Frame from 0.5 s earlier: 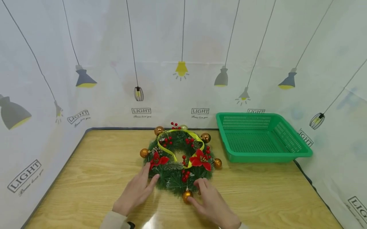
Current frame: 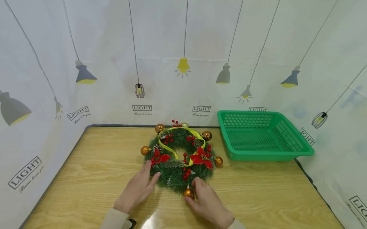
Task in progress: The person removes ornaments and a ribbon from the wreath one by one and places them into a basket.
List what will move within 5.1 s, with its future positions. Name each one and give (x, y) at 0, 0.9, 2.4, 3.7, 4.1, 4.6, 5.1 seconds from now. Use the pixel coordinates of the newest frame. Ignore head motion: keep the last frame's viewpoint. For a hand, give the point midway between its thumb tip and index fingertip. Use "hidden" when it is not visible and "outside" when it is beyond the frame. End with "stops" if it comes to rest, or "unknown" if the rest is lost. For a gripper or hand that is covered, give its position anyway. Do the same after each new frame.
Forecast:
orange-gold ball ornament: (189, 193) (189, 190) (194, 176) (220, 148) (227, 143) (242, 136) (249, 131)
right hand: (188, 189) (189, 188) (193, 174) (218, 148) (225, 143) (239, 135) (247, 131)

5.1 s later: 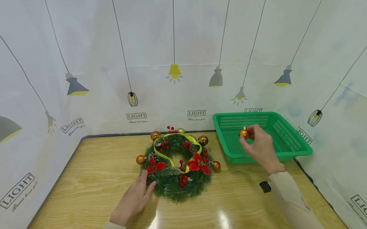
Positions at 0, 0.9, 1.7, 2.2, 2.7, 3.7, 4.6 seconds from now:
orange-gold ball ornament: (244, 134) (255, 129) (258, 128) hidden hidden hidden hidden
right hand: (242, 133) (252, 128) (254, 127) (256, 128) (251, 130) (236, 140) (220, 154)

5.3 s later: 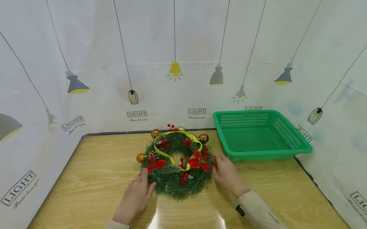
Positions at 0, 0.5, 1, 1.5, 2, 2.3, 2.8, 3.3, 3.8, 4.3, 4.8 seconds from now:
textured orange-gold ball ornament: (215, 162) (215, 162) (214, 164) (214, 164) (215, 164) (214, 162) (213, 158) (212, 155) (214, 150) (221, 140) (233, 133)
right hand: (213, 158) (213, 160) (211, 163) (213, 162) (213, 162) (212, 161) (210, 158) (209, 155) (211, 149) (219, 139) (230, 132)

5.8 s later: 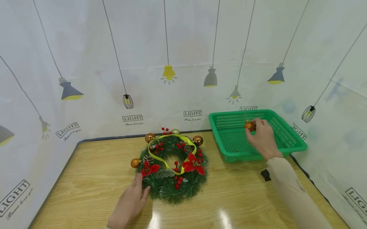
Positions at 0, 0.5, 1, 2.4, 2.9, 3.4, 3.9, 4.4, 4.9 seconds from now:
textured orange-gold ball ornament: (249, 126) (254, 125) (257, 126) (228, 130) stops
left hand: (147, 176) (148, 177) (147, 177) (148, 177) (147, 177) (148, 177) (148, 177) (145, 172) (141, 168)
right hand: (246, 126) (250, 125) (253, 125) (225, 138) (214, 148) (205, 160) (200, 168) (198, 172) (194, 176)

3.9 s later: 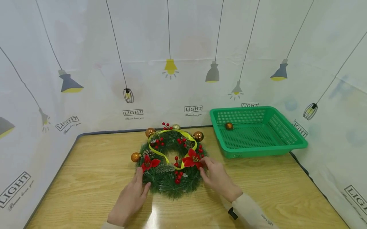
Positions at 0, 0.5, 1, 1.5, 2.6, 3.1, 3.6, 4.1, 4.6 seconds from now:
left hand: (148, 172) (145, 167) (141, 163) (139, 160) (142, 179) (142, 179) (140, 175) (139, 169) (138, 167)
right hand: (200, 164) (198, 167) (194, 172) (188, 178) (201, 161) (200, 163) (198, 168) (195, 174) (194, 178)

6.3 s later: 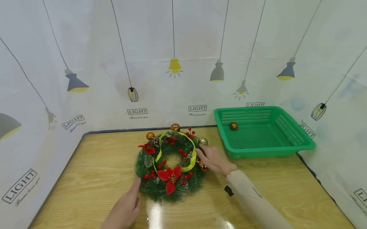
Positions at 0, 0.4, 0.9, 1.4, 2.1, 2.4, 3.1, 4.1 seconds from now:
left hand: (142, 183) (143, 184) (143, 181) (142, 175) (141, 166) (141, 164) (139, 162) (143, 180)
right hand: (197, 144) (197, 145) (197, 146) (201, 152) (202, 156) (202, 159) (199, 165) (189, 181)

